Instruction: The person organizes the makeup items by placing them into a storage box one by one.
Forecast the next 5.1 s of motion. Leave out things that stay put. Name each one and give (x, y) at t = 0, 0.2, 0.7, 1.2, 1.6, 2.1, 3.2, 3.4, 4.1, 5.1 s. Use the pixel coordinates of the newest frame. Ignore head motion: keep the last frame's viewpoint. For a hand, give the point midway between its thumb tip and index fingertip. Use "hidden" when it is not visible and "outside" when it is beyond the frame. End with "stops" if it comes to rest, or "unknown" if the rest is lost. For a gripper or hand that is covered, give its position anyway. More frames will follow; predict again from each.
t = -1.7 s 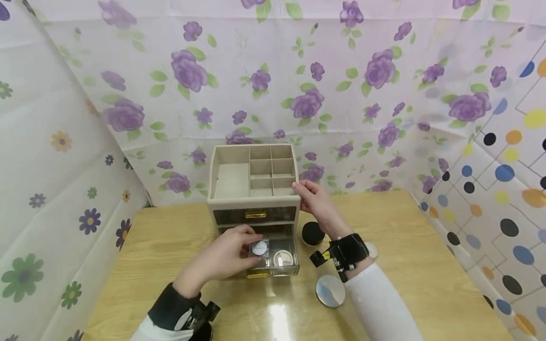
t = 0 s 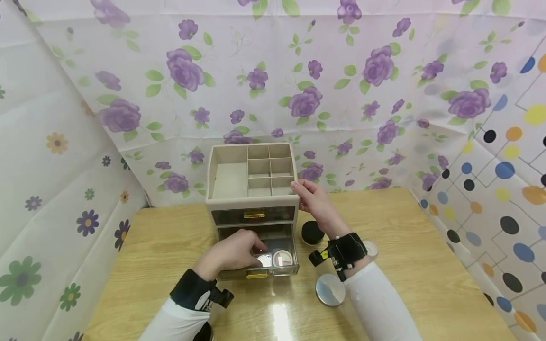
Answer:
left hand: (262, 256) (262, 253) (262, 239) (213, 193) stops
right hand: (288, 186) (288, 186) (288, 186) (289, 186) (290, 187) (293, 189) (357, 243) (368, 261) (371, 292) (372, 296)

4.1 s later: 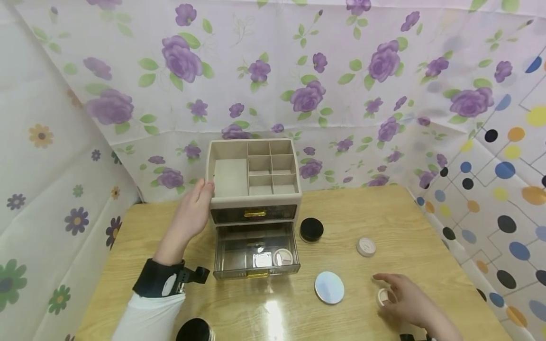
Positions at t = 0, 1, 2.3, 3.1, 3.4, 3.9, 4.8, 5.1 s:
round cream concealer compact: (386, 297) (386, 296) (367, 275) (304, 252) (277, 254) (244, 252) (240, 258) (241, 260)
right hand: (370, 290) (371, 294) (350, 271) (292, 250) (264, 255) (233, 251) (230, 258) (229, 260)

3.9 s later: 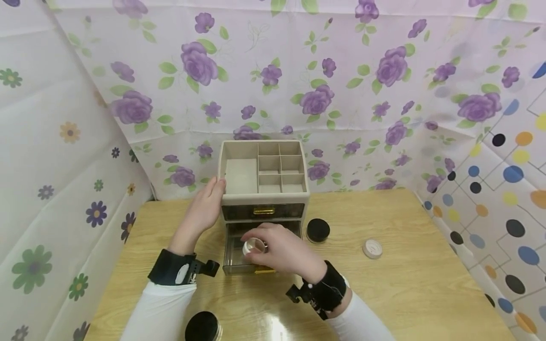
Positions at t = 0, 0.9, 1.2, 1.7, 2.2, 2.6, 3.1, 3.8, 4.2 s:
right hand: (243, 247) (239, 254) (238, 256) (238, 254) (248, 244) (275, 242) (312, 240) (352, 244) (359, 244)

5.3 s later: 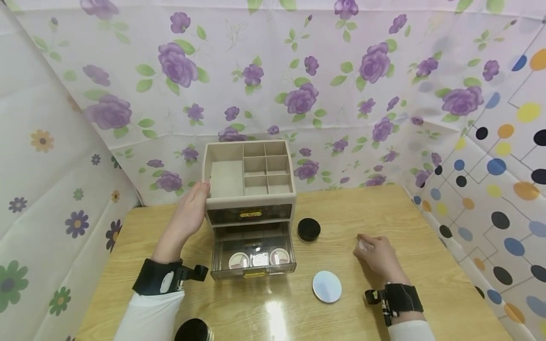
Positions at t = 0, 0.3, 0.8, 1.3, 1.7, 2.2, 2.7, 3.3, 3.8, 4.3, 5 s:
round translucent pale pink makeup jar: (364, 245) (365, 246) (366, 245) (359, 239) (325, 231) (279, 242) (263, 246) (255, 248) (254, 246) (255, 245) (257, 241)
right hand: (352, 239) (352, 239) (354, 239) (347, 232) (314, 225) (269, 239) (254, 243) (246, 247) (246, 244) (246, 242) (251, 232)

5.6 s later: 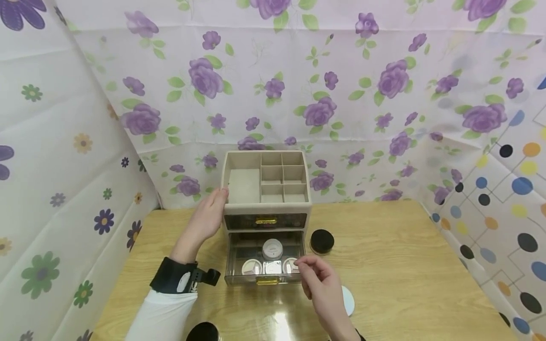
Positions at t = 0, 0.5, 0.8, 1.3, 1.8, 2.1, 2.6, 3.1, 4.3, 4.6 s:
smoky transparent drawer with gold handle: (267, 263) (267, 263) (267, 263) (267, 263) (266, 259) (267, 253) (267, 243) (267, 237) stops
right hand: (294, 262) (283, 293) (266, 288) (261, 286) (257, 279) (259, 269) (260, 247) (260, 236) (260, 251) (261, 253)

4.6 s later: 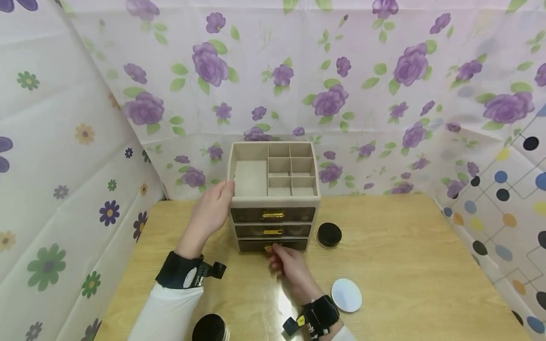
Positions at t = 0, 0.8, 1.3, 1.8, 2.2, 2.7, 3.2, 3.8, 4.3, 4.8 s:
smoky transparent drawer with gold handle: (272, 245) (272, 260) (273, 266) stops
right hand: (267, 247) (267, 270) (267, 280) (267, 284) (267, 287) (266, 289) (274, 291) (291, 285) (321, 272) (330, 234)

